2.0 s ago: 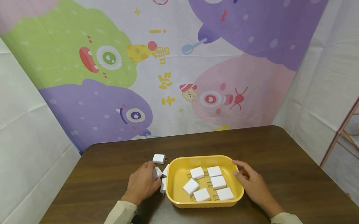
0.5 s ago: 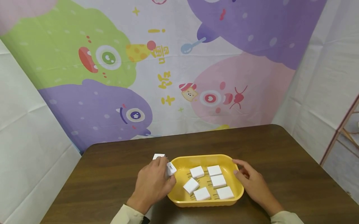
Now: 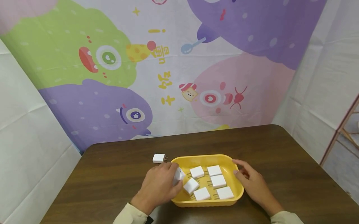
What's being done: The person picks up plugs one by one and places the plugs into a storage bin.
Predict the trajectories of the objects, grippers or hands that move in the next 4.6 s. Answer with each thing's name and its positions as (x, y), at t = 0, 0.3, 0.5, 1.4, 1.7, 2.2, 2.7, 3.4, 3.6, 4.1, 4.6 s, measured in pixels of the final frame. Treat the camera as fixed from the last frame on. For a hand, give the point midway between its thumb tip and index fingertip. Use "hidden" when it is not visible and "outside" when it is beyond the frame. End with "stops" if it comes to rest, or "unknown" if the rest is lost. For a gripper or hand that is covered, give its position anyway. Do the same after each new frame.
white plug adapter: (179, 175) (182, 182) (183, 185) (186, 191) (188, 194) (184, 195) stops
left hand: (177, 171) (179, 179) (180, 181) (184, 186) (185, 183) (181, 178) (174, 168) (163, 163) (161, 166) (160, 171) (157, 169)

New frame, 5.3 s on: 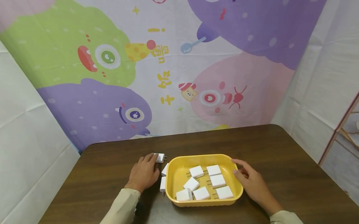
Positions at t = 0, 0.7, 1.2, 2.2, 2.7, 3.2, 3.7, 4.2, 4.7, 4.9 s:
white plug adapter: (159, 158) (160, 158) (157, 163) (154, 166) (156, 166) (159, 167) (161, 166) (166, 167) (174, 169) (176, 169)
left hand: (157, 158) (160, 157) (157, 161) (155, 163) (156, 163) (160, 164) (161, 164) (166, 165) (175, 166) (177, 167)

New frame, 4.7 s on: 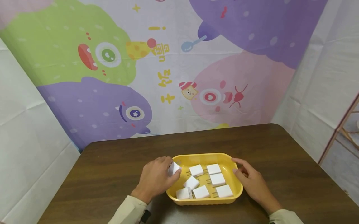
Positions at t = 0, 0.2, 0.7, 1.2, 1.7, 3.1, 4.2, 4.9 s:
white plug adapter: (174, 168) (176, 168) (180, 170) (181, 174) stops
left hand: (175, 165) (177, 165) (179, 167) (178, 167) (174, 165) (162, 172) (165, 176) (163, 177)

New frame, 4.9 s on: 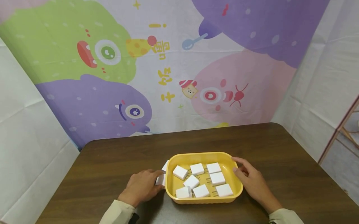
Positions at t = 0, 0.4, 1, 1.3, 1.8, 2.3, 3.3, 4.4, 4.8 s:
white plug adapter: (161, 180) (161, 180) (160, 181) (160, 180) (159, 178) (158, 176) (162, 170) (176, 170) (180, 169)
left hand: (162, 176) (164, 176) (160, 178) (160, 178) (159, 175) (157, 173) (162, 167) (176, 168) (179, 168)

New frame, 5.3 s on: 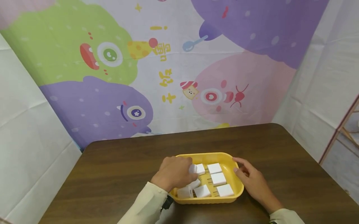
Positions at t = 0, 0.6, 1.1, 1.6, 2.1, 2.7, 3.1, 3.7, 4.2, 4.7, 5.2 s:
white plug adapter: (192, 169) (206, 178) stops
left hand: (191, 168) (200, 166) (198, 163) (186, 154) (171, 152) (164, 161) (166, 165) (171, 163) (170, 165) (167, 163) (162, 160)

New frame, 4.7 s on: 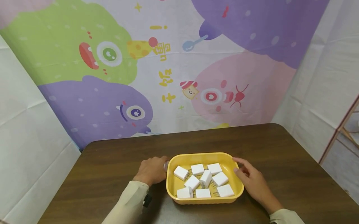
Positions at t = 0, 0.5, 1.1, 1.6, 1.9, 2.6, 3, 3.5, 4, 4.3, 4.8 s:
white plug adapter: (166, 166) (162, 162) (160, 157) (163, 154) (168, 152) (183, 161) (186, 167) stops
left hand: (167, 163) (162, 160) (159, 155) (163, 152) (167, 150) (183, 159) (186, 165) (184, 164) (181, 163) (175, 158) unknown

